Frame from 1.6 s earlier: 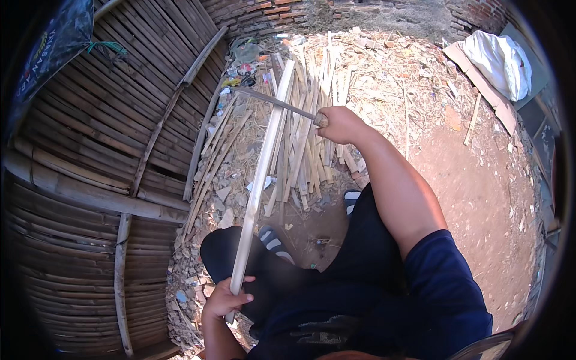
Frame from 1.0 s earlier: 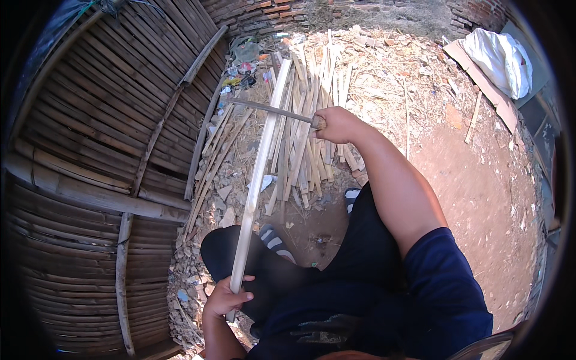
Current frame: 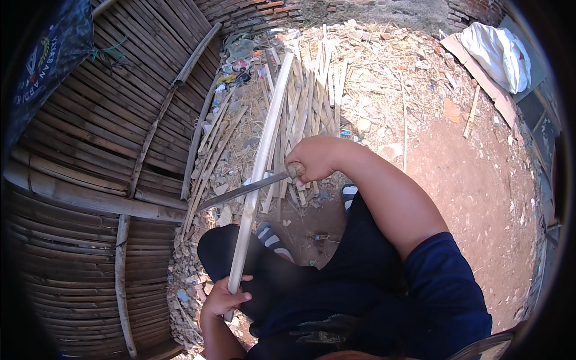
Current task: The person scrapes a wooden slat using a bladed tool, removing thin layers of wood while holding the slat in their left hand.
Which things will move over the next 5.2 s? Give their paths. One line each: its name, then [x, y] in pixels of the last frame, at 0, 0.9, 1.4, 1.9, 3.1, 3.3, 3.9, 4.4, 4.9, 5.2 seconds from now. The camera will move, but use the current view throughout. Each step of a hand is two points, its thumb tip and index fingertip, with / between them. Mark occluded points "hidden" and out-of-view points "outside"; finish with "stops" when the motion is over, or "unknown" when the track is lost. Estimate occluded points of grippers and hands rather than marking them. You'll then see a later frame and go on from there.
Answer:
machete with wooden handle: [253, 187] [264, 115] [252, 203] [258, 144] [279, 89] [250, 181] [251, 157] [287, 87] [290, 86] [256, 150]
right hand: [302, 183]/[295, 167] [309, 138]/[308, 126] [302, 188]/[290, 173] [307, 157]/[306, 140] [314, 124]/[317, 108] [301, 174]/[293, 159] [304, 158]/[299, 145] [314, 119]/[321, 104] [317, 122]/[319, 110] [308, 159]/[302, 142]

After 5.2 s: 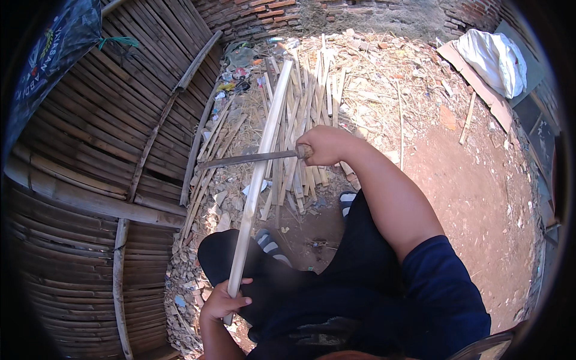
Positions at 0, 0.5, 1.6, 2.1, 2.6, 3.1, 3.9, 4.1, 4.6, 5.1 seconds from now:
long pale wooden slat: [257, 180] [260, 181] [258, 183] [262, 185] [242, 178] [258, 182] [259, 180] [265, 182] [258, 180] [264, 183]
machete with wooden handle: [256, 157] [280, 104] [261, 140] [253, 210] [257, 148] [281, 100] [255, 155] [252, 213] [257, 158] [300, 87]
right hand: [307, 167]/[301, 150] [314, 136]/[316, 121] [311, 155]/[306, 143] [301, 192]/[295, 178] [308, 162]/[305, 145] [317, 131]/[320, 118] [306, 165]/[301, 148] [300, 195]/[291, 182] [309, 168]/[303, 151] [326, 124]/[330, 110]

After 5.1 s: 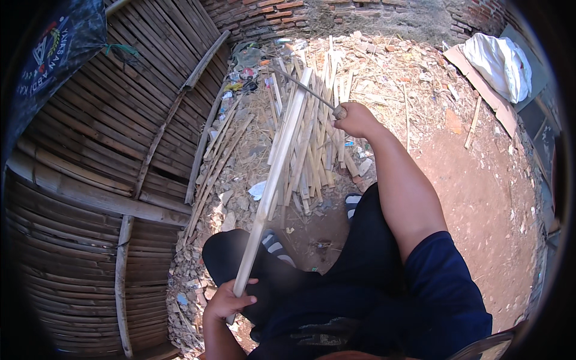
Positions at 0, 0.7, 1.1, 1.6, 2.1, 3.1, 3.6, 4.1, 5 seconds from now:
long pale wooden slat: [271, 184] [270, 184] [270, 184] [265, 181] [264, 181] [277, 187] [272, 186] [271, 185] [258, 182]
machete with wooden handle: [308, 89] [307, 93] [261, 192] [262, 175] [292, 103] [267, 200] [264, 183] [288, 120] [263, 196]
right hand: [333, 126]/[337, 113] [331, 128]/[337, 112] [311, 183]/[302, 170] [311, 178]/[304, 162] [321, 137]/[324, 119] [315, 191]/[307, 172] [314, 188]/[309, 168] [326, 148]/[329, 131] [311, 192]/[305, 173]

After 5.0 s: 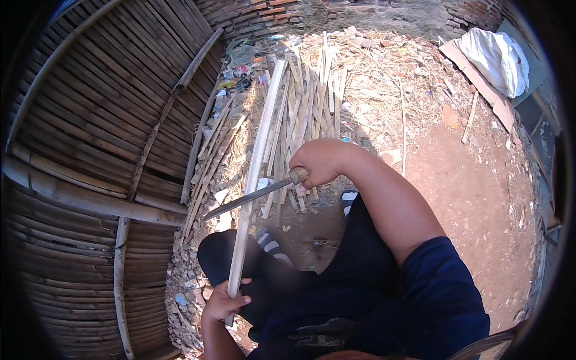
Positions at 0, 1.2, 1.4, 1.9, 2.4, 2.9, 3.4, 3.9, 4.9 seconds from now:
long pale wooden slat: [252, 180] [261, 181] [262, 181] [256, 176] [251, 174] [258, 181] stops
machete with wooden handle: [257, 194] [262, 130] [255, 178] [255, 186] [275, 104] [292, 96] [263, 154] [258, 200] [293, 97]
right hand: [306, 189]/[300, 169] [308, 156]/[309, 136] [302, 175]/[297, 158] [307, 183]/[299, 165] [313, 136]/[316, 120] [319, 129]/[322, 117] [313, 164]/[307, 149] [307, 191]/[299, 174] [318, 130]/[325, 121]

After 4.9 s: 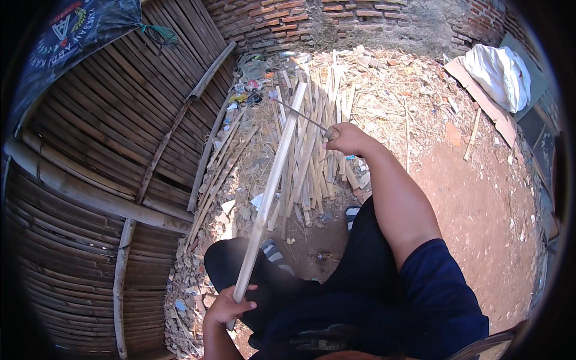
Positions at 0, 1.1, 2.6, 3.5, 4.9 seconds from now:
machete with wooden handle: [301, 115] [264, 213] [294, 125] [271, 150] [271, 167]
right hand: [324, 147]/[331, 138] [313, 206]/[303, 190] [317, 156]/[320, 142] [314, 172]/[315, 154] [316, 184]/[315, 166]

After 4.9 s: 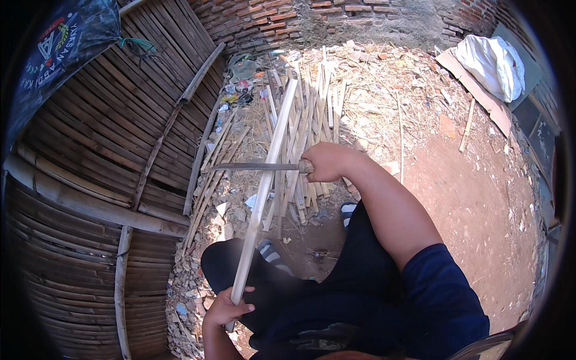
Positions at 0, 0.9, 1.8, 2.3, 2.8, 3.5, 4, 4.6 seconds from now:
long pale wooden slat: [262, 193] [266, 195] [253, 219] stops
machete with wooden handle: [262, 166] [258, 195] [252, 198] [255, 165] [264, 146] [253, 201] [262, 146] [273, 136]
left hand: [255, 310]/[252, 290] [256, 312]/[248, 295] [253, 326]/[237, 327] stops
right hand: [308, 182]/[306, 163] [305, 190]/[302, 175] [300, 199]/[298, 184] [301, 180]/[299, 164] [309, 170]/[307, 154] [303, 206]/[295, 189] [306, 173]/[308, 160] [306, 167]/[308, 152]

